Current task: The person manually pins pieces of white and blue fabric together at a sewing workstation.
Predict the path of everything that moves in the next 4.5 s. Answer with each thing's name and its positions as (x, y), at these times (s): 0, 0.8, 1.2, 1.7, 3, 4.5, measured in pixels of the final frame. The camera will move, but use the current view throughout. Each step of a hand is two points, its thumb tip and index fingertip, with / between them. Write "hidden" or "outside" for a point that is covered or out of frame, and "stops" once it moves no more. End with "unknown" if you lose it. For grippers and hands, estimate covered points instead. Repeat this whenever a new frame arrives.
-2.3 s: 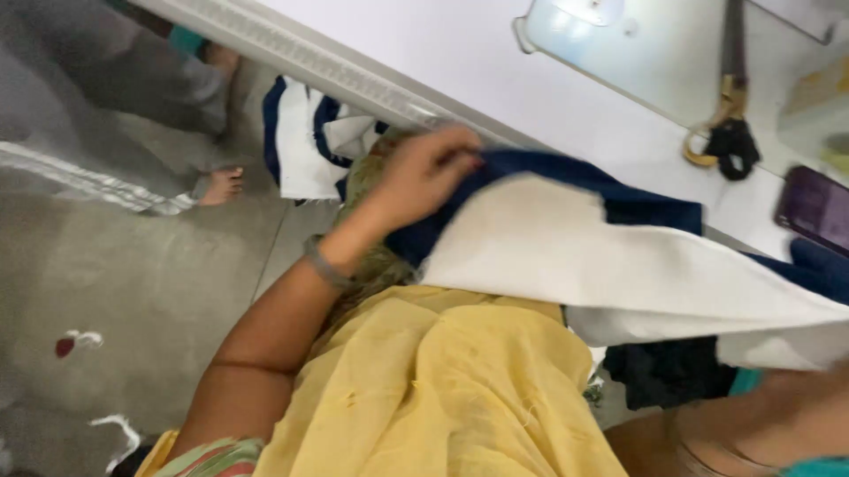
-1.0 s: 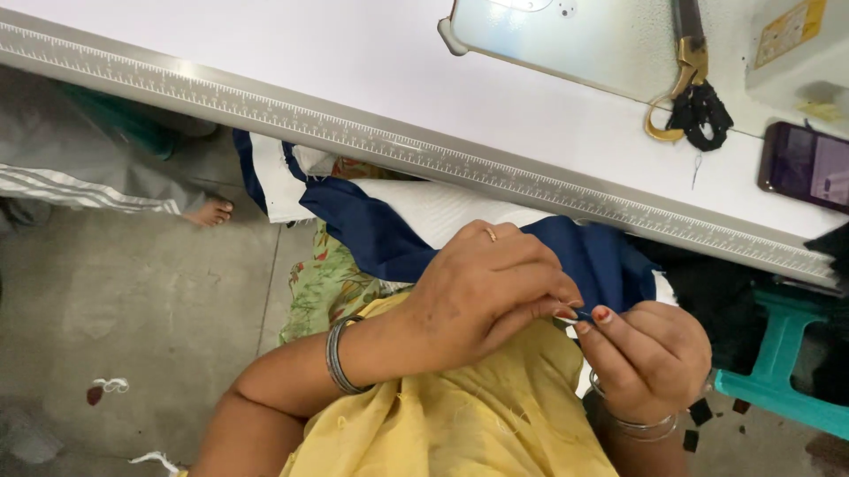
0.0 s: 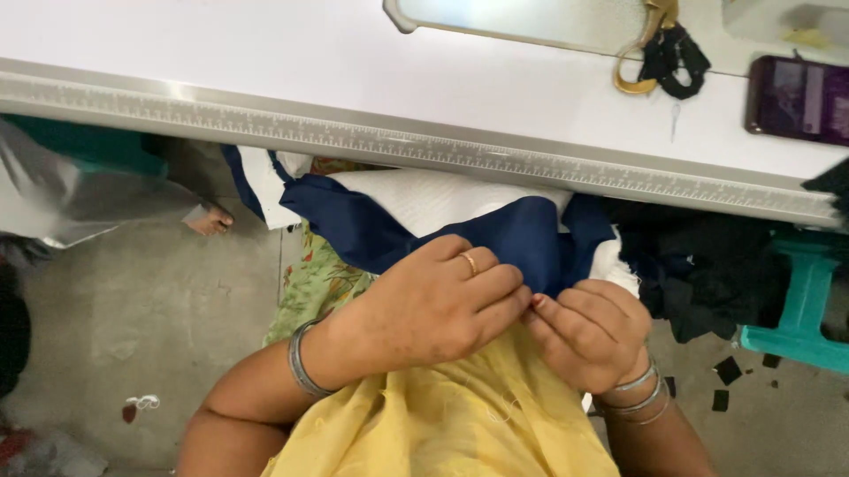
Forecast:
navy blue and white fabric piece: (471, 228) (444, 229) (470, 221) (491, 232) (435, 217) (450, 225)
left hand: (501, 312)/(515, 288) (500, 306)/(498, 281) (474, 274)/(479, 274) (404, 236)/(410, 234) (495, 297)/(512, 286) (449, 261)/(454, 251)
right hand: (527, 301)/(535, 309) (513, 298)/(524, 304) (500, 297)/(516, 302) (594, 262)/(606, 252) (563, 278)/(573, 257) (577, 278)/(583, 273)

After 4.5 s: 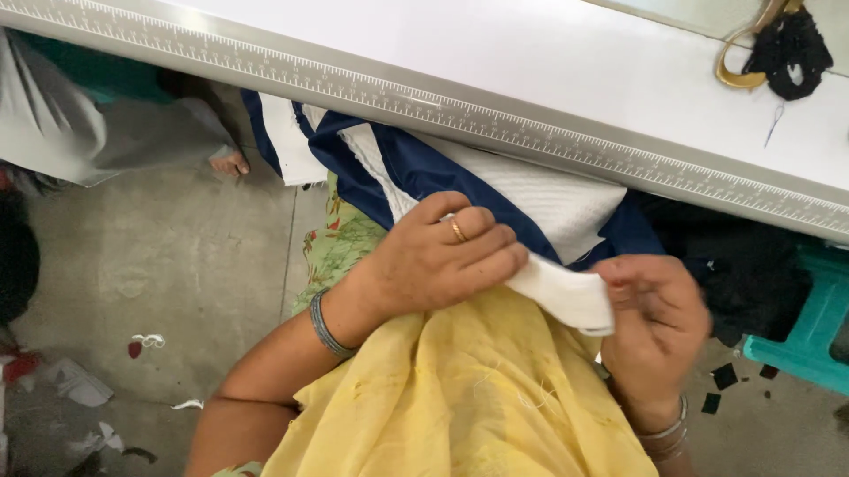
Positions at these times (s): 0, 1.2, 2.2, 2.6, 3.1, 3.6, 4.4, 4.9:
navy blue and white fabric piece: (497, 205) (502, 203) (497, 205) (494, 194) (490, 211) (496, 194) (510, 194) (530, 206)
left hand: (495, 245)/(504, 236) (565, 351)/(552, 319) (557, 308)/(575, 294) (550, 297)/(553, 286) (540, 301)/(552, 294) (552, 333)/(551, 282) (526, 261)/(525, 263) (516, 258)/(501, 227)
right hand: (629, 276)/(636, 272) (606, 300)/(627, 317) (592, 296)/(604, 320) (587, 296)/(603, 315) (574, 294)/(589, 313) (580, 299)/(597, 318) (600, 272)/(619, 305) (680, 260)/(701, 263)

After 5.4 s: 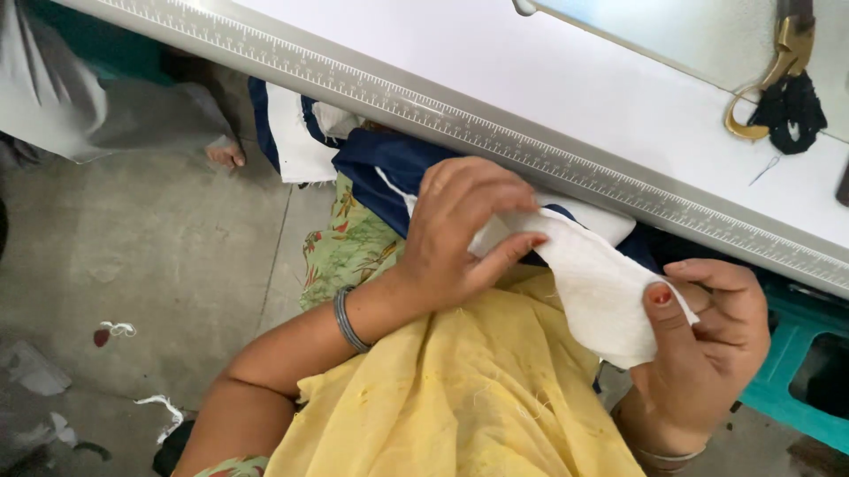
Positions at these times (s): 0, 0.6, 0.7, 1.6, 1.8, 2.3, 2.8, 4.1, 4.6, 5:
navy blue and white fabric piece: (557, 232) (556, 222) (556, 222) (534, 205) (552, 215) (551, 216) (543, 230) (537, 212) (524, 215) (535, 215)
left hand: (533, 237)/(531, 219) (563, 286)/(600, 286) (565, 288)/(595, 288) (572, 289)/(590, 271) (578, 286)/(577, 277) (566, 293)/(575, 283) (481, 194)/(479, 186) (581, 318)/(594, 315) (527, 289)/(548, 287) (570, 304)/(555, 268)
right hand: (661, 286)/(683, 280) (653, 301)/(661, 286) (652, 304)/(659, 292) (631, 301)/(644, 285) (644, 307)/(654, 292) (639, 304)/(643, 290) (699, 298)/(698, 307) (609, 329)/(610, 331) (627, 300)/(628, 306) (716, 287)/(746, 285)

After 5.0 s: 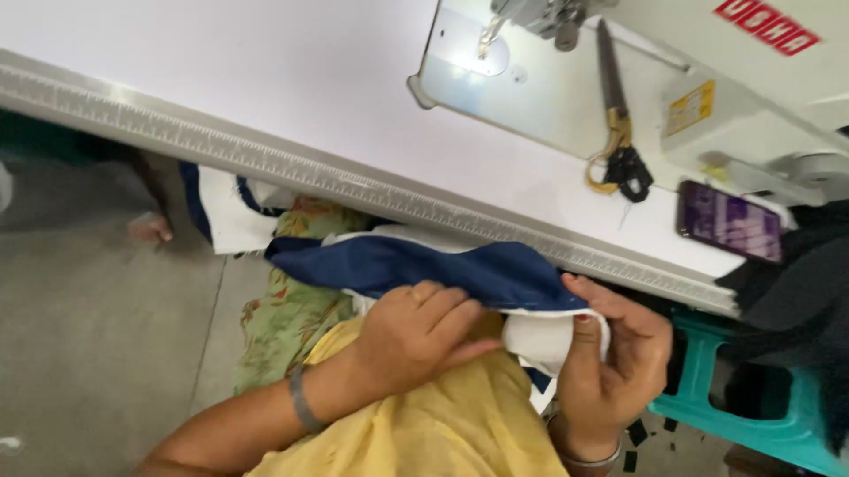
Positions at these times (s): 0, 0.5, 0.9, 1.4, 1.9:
navy blue and white fabric piece: (444, 272) (462, 279) (438, 262) stops
left hand: (485, 343)/(467, 314) (461, 308)/(466, 296) (481, 329)/(495, 318) (490, 339)/(513, 330) (471, 335)/(474, 333)
right hand: (583, 311)/(600, 306) (573, 314)/(588, 302) (566, 314)/(581, 306) (554, 320)/(569, 312) (532, 318)/(535, 301)

